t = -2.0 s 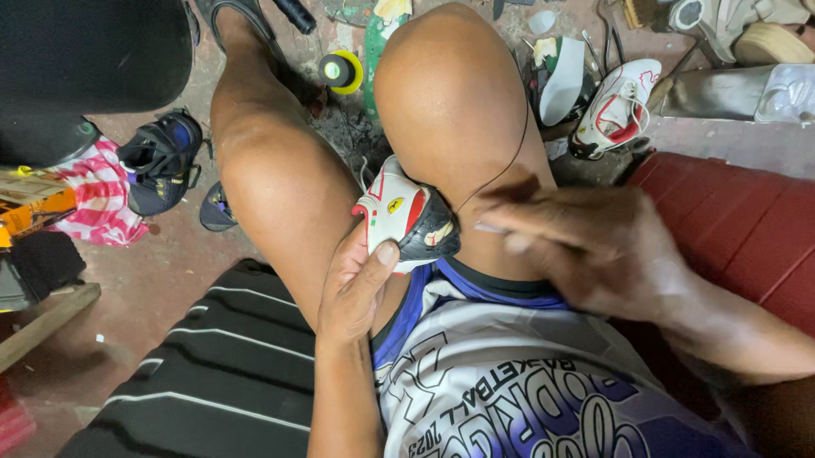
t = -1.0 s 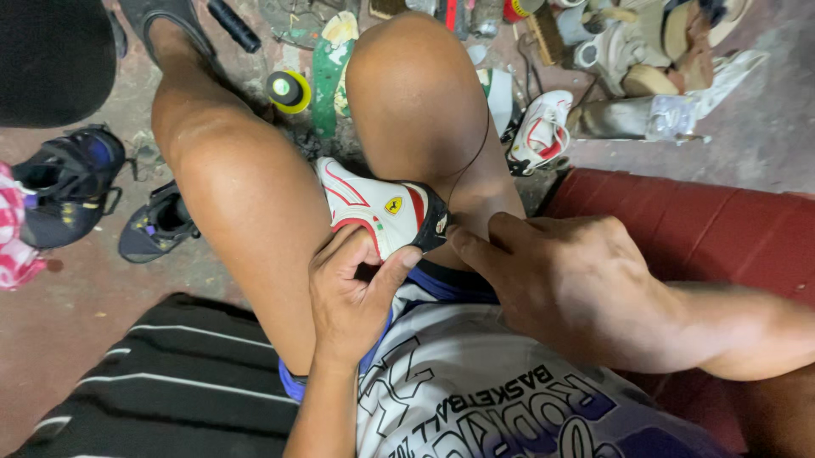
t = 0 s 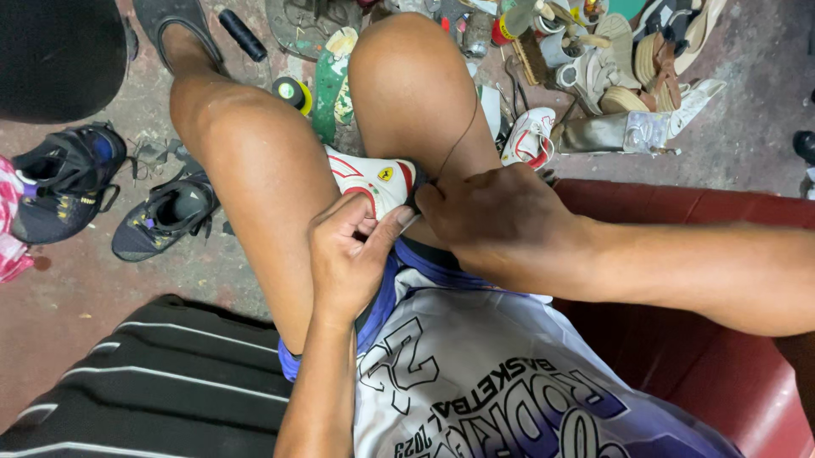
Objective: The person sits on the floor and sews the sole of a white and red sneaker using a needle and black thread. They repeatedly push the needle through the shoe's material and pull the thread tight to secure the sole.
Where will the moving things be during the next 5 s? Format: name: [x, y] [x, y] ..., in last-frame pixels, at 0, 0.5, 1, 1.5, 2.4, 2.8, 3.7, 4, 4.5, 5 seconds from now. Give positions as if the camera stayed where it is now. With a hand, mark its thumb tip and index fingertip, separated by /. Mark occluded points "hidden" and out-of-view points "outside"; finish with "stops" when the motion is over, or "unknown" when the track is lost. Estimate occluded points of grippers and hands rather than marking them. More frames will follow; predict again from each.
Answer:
white and red sneaker with black heel: [374, 186] [387, 195] [391, 185] [395, 188] [391, 190] [398, 189] [400, 205] [411, 177] stops
stitching needle (awl): hidden hidden hidden [503, 181] hidden hidden [530, 173] [520, 180] [480, 222] [537, 195]
black thread: [461, 137] [461, 137] [461, 137] [461, 137] [461, 137] [461, 137] [485, 191] [479, 200] [495, 98] [488, 215]
left hand: [408, 212]/[387, 227] [372, 217]/[372, 230] [420, 229]/[419, 217] [392, 218]/[404, 223] [417, 215]/[413, 228] [420, 225]/[405, 234] [363, 235]/[367, 224] [458, 244]/[437, 208] [441, 214]/[434, 200] [470, 236]/[469, 161]
right hand: [463, 230]/[451, 211] [451, 210]/[461, 188] [497, 190]/[498, 179] [498, 195]/[494, 181] [483, 212]/[496, 195] [498, 212]/[503, 189] [527, 179]/[560, 143] [496, 207]/[529, 167] [485, 250]/[480, 184] [524, 224]/[524, 211]

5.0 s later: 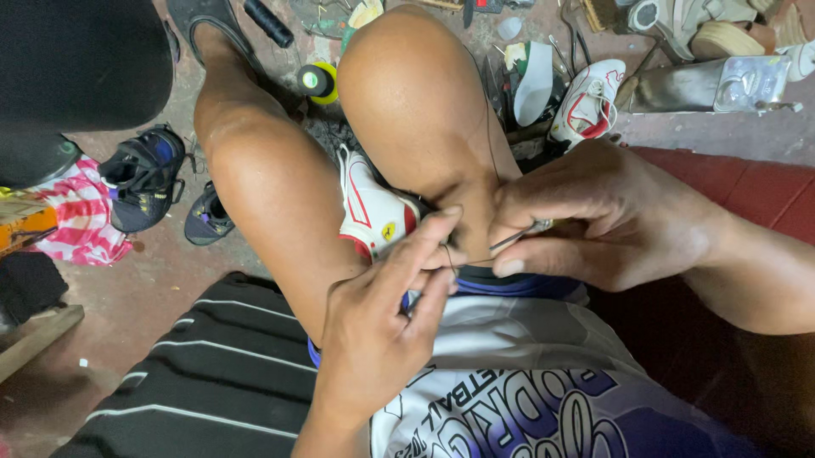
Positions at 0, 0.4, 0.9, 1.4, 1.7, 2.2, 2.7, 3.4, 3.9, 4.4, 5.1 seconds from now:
white and red sneaker with black heel: [378, 216] [389, 213] [373, 207] [380, 224] [390, 223] [380, 226] [397, 200] [402, 209] [392, 209] stops
stitching needle (awl): [520, 235] [502, 239] [418, 274] [430, 267] [436, 263] [447, 257] [484, 224] [506, 198] [458, 232] [486, 176] [488, 177]
black thread: [458, 262] [451, 260] [435, 162] [458, 172] [457, 170] [459, 164] [490, 147] [509, 125] [476, 148] stops
left hand: [447, 275]/[437, 206] [429, 268]/[387, 203] [457, 284]/[398, 205] [461, 287]/[371, 200] [459, 284]/[371, 193] [356, 264]/[358, 246] [382, 248]/[351, 278] [371, 257]/[375, 239] [403, 240]/[403, 236] [396, 223]/[403, 217] [393, 233]/[401, 201]
right hand: [502, 268]/[505, 253] [475, 274]/[486, 261] [444, 262]/[445, 253] [603, 123]/[578, 103] [501, 248]/[466, 223] [435, 287]/[407, 217] [445, 245]/[434, 196] [463, 243]/[454, 182] [426, 257]/[412, 196] [460, 250]/[459, 110] [461, 191]/[472, 217]

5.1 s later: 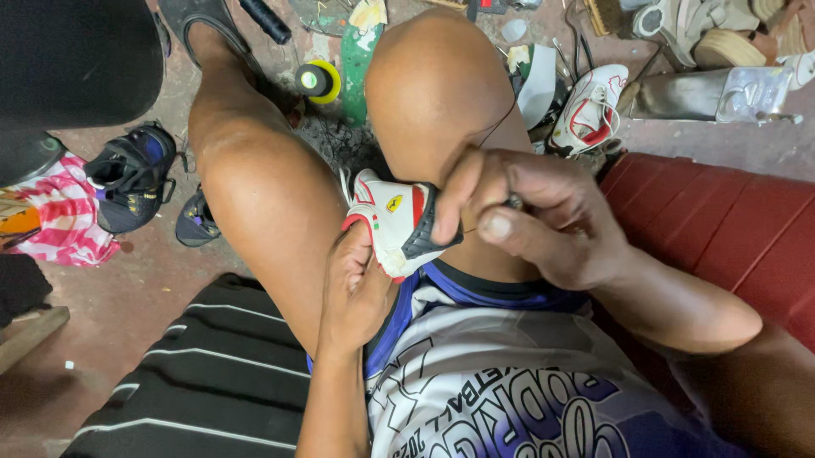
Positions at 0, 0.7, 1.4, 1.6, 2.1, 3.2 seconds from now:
stitching needle (awl): [512, 202] [470, 229] [441, 247] [439, 245] [457, 236] hidden
left hand: [401, 244]/[408, 209] [382, 261]/[406, 220] [394, 259]/[414, 221] [396, 260]/[416, 222] [422, 256]/[411, 255] [431, 251]/[391, 277]
right hand: [484, 217]/[492, 241] [480, 221]/[482, 244] [489, 257]/[450, 233] [494, 255]/[448, 230] [509, 291]/[467, 242] [465, 278]/[467, 260]

